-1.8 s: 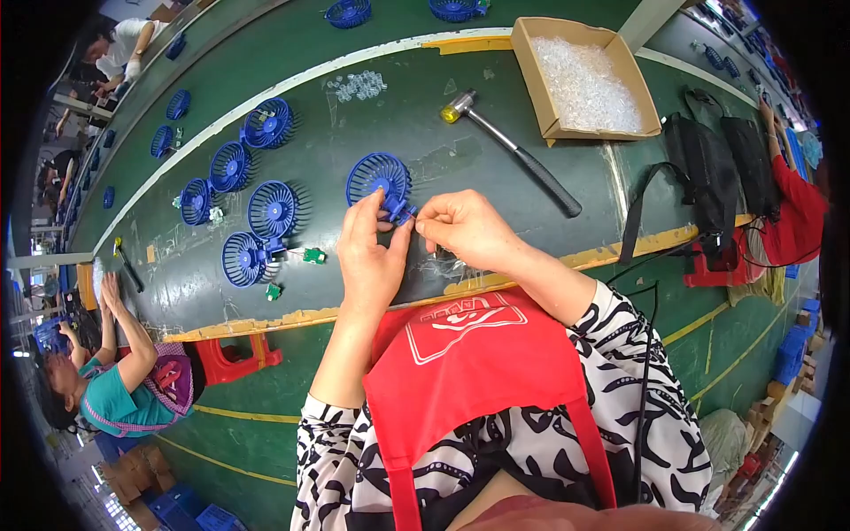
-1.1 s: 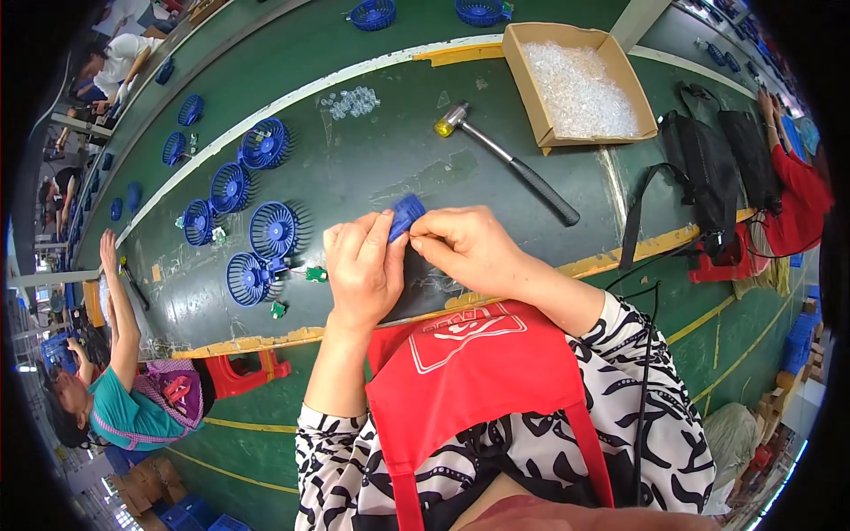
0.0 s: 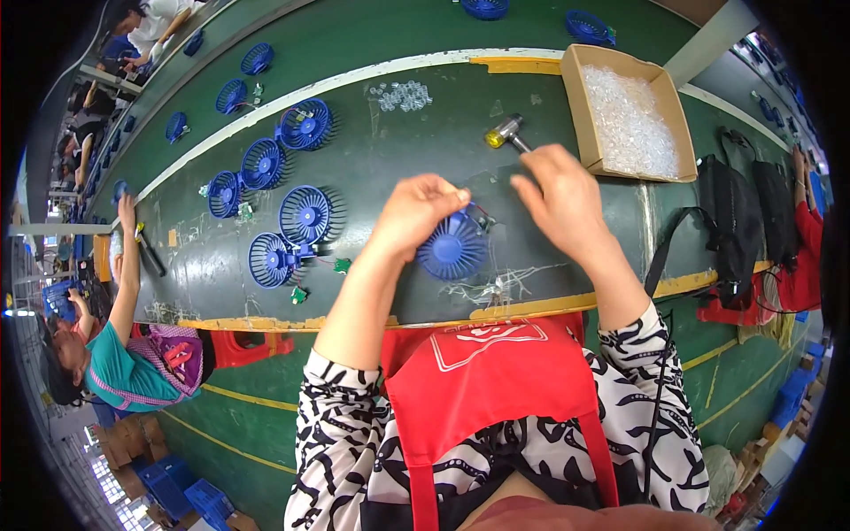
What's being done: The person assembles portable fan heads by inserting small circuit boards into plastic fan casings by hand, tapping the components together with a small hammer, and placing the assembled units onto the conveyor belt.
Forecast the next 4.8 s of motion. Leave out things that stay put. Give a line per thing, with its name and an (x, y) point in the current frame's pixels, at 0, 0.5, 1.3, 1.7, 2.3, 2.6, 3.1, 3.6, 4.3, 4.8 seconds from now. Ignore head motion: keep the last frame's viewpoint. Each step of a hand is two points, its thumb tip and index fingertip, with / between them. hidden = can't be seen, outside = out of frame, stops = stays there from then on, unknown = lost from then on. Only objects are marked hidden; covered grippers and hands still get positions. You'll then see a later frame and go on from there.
small hammer with yellow tip: (534, 159) (508, 187) (511, 195) (544, 191) stops
blue fan casing with circuit board: (450, 247) (428, 220) (426, 226) (427, 231) (444, 204) (449, 203) (449, 204) (467, 213) (474, 226) (476, 226)
left hand: (466, 192)/(463, 203) (459, 240)/(396, 188) (460, 242)/(398, 190) (463, 250)/(391, 194) (403, 135)/(400, 134) (402, 114)/(395, 115) (397, 133)/(400, 126) (406, 179)/(405, 170) (422, 203)/(423, 187) (433, 202)/(438, 190)
right hand: (519, 181)/(525, 164) (510, 205)/(516, 182) (518, 207)/(519, 192) (457, 199)/(455, 195) (457, 178)/(454, 182) (456, 180)/(451, 182) (452, 181)/(449, 182) (453, 185)/(445, 189) (449, 189)/(442, 200) (449, 196)/(447, 206)

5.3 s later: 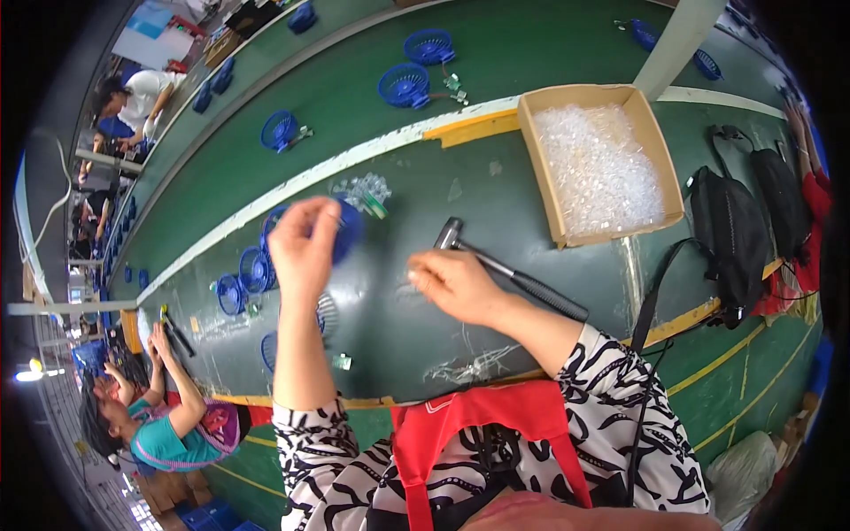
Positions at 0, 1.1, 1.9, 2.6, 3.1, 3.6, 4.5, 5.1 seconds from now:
blue fan casing with circuit board: (337, 231) (388, 105) (388, 105) (388, 105) (388, 105) (388, 105) hidden hidden
blue fan casing with circuit board: (429, 48) (314, 114) (402, 349) (401, 343) (388, 340) (390, 337) (419, 418) (438, 401)
blue fan casing with circuit board: (404, 86) (353, 155) (295, 283) stops
left hand: (333, 207)/(331, 203) (333, 157)/(311, 145) (401, 340)/(393, 331) (434, 340)/(421, 319) (423, 333)/(397, 307) (422, 330)/(401, 303) (414, 346)/(423, 343) (440, 324)/(448, 331)
right hand: (414, 276)/(415, 270) (421, 287)/(414, 277) (429, 249)/(420, 247) (440, 334)/(451, 312) (436, 340)/(436, 337) (438, 340)/(435, 334) (441, 361)/(442, 357) (461, 341)/(464, 337)

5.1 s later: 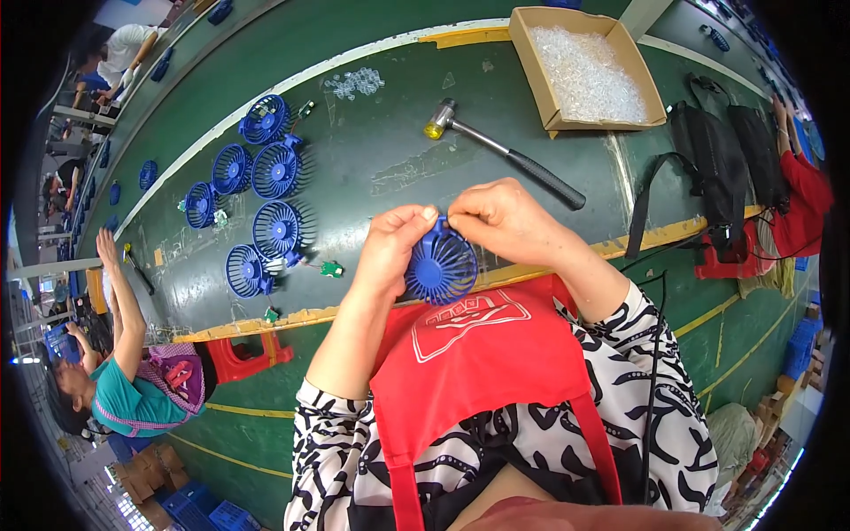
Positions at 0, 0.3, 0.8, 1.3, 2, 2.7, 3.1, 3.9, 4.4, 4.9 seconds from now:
small hammer with yellow tip: (505, 150) (499, 149) (459, 194) (462, 195) (508, 166) stops
blue fan casing with circuit board: (440, 267) (408, 223) (396, 211) (392, 217) (384, 219) (410, 183) (408, 180) (437, 197) (441, 198) (348, 127)
left hand: (431, 208)/(439, 218) (416, 171)/(401, 178) (436, 228)/(368, 183) (435, 230)/(368, 185) (432, 236)/(358, 195) (395, 179)/(379, 156) (355, 107)/(341, 111) (388, 187)/(387, 171) (404, 187)/(404, 173) (344, 123)/(344, 126)
right hand: (457, 220)/(458, 219) (499, 163)/(507, 154) (478, 208)/(460, 180) (480, 208)/(466, 178) (422, 188)/(421, 188) (419, 171)/(422, 176) (417, 180)/(417, 180) (414, 173)/(411, 187) (414, 174)/(416, 188) (420, 159)/(418, 165)

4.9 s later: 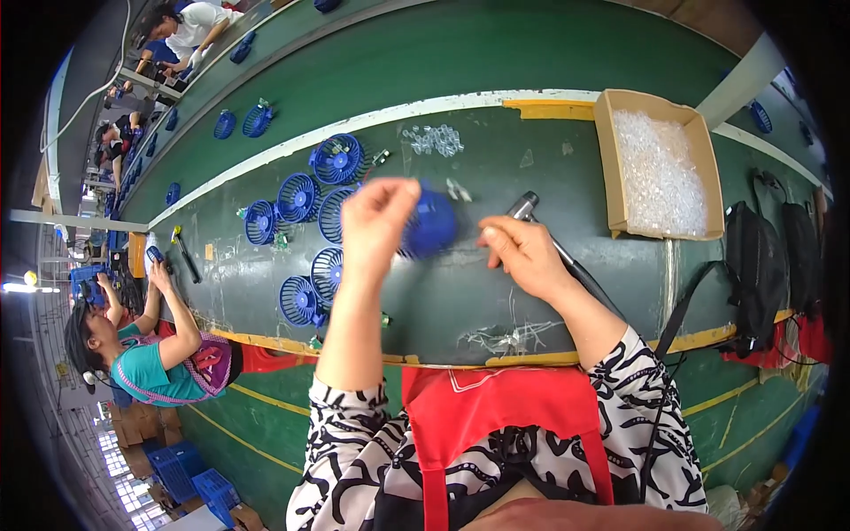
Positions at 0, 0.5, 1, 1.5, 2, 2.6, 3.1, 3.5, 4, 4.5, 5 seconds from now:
blue fan casing with circuit board: (425, 223) (411, 62) stops
blue fan casing with circuit board: (337, 158) (339, 160) (318, 153) (330, 203) (463, 296) (442, 288) (434, 259) (435, 254) (435, 253) (462, 286) (462, 341)
left hand: (416, 187)/(415, 187) (331, 156)/(337, 145) (311, 174)/(314, 169) (309, 203)/(300, 193) (455, 276)/(451, 251) (467, 311)/(466, 303) (447, 284)/(444, 277) (454, 285)/(433, 267) (454, 287)/(440, 257) (451, 292)/(452, 276) (457, 292)/(466, 294)
right hand: (483, 236)/(480, 238) (481, 249)/(477, 240) (482, 248)/(477, 242) (481, 238)/(475, 233) (488, 228)/(478, 222) (482, 287)/(490, 278) (474, 291)/(475, 292) (469, 291)/(468, 292) (466, 291)/(467, 294) (473, 303)/(471, 301) (488, 304)/(486, 299)

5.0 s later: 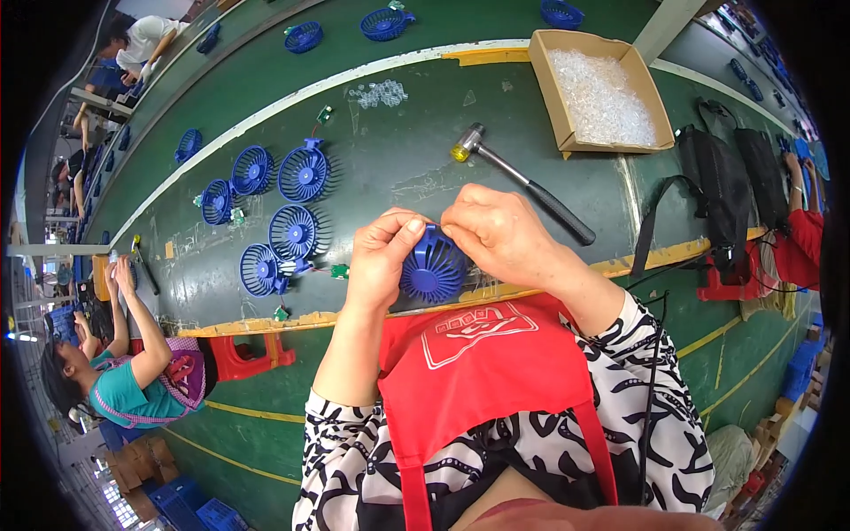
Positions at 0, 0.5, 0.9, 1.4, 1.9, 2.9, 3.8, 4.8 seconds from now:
small hammer with yellow tip: (523, 181) (523, 181) (523, 181) (517, 178) (477, 194) (512, 185) stops
blue fan casing with circuit board: (432, 269) (434, 275) (444, 273) (424, 227) (421, 223) (432, 226) (401, 254) (403, 249)
blue fan casing with circuit board: (303, 37) (303, 37) (303, 37) (303, 37) (303, 37) (303, 37) outside (239, 152)
blue fan casing with circuit board: (189, 145) (189, 145) (189, 145) (189, 145) (189, 145) (189, 145) (189, 145) (304, 67)
left hand: (420, 224)/(429, 227) (424, 221)/(434, 227) (437, 214)/(446, 220) (430, 198)/(403, 177) (448, 241)/(389, 194) (404, 167)/(378, 139) (430, 26)/(423, 27) (310, 98)/(306, 100)
right hand: (453, 229)/(450, 224) (464, 230)/(461, 228) (470, 226)/(469, 224) (517, 188)/(524, 178) (483, 211)/(476, 182) (422, 185)/(439, 187) (402, 223)/(418, 214) (402, 213)/(416, 209)

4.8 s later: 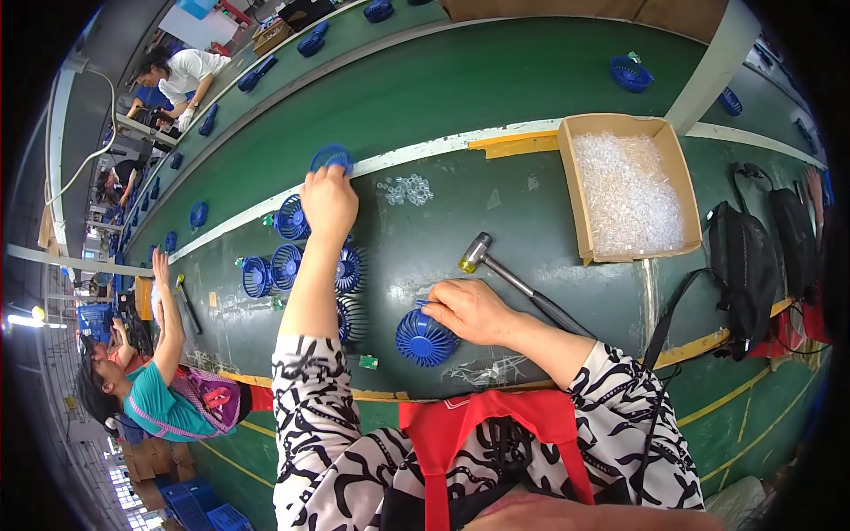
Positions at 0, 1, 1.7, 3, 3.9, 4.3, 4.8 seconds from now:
blue fan casing with circuit board: (428, 336) (446, 336) (462, 342) (411, 302) (364, 129) stops
blue fan casing with circuit board: (331, 163) (306, 209) (306, 209) (306, 209) (307, 209) (299, 249) (420, 324)
left hand: (344, 177)/(341, 178) (350, 195)/(348, 194) (414, 292)/(416, 281) (409, 252)/(417, 264) (305, 233)/(303, 224) (319, 250)/(294, 224) (407, 341)/(404, 327)
right hand: (426, 311)/(440, 305) (417, 305)/(422, 296) (453, 280)/(445, 282) (456, 279)/(458, 270) (457, 287)/(455, 280) (463, 282)/(459, 276) (455, 270)/(452, 261)

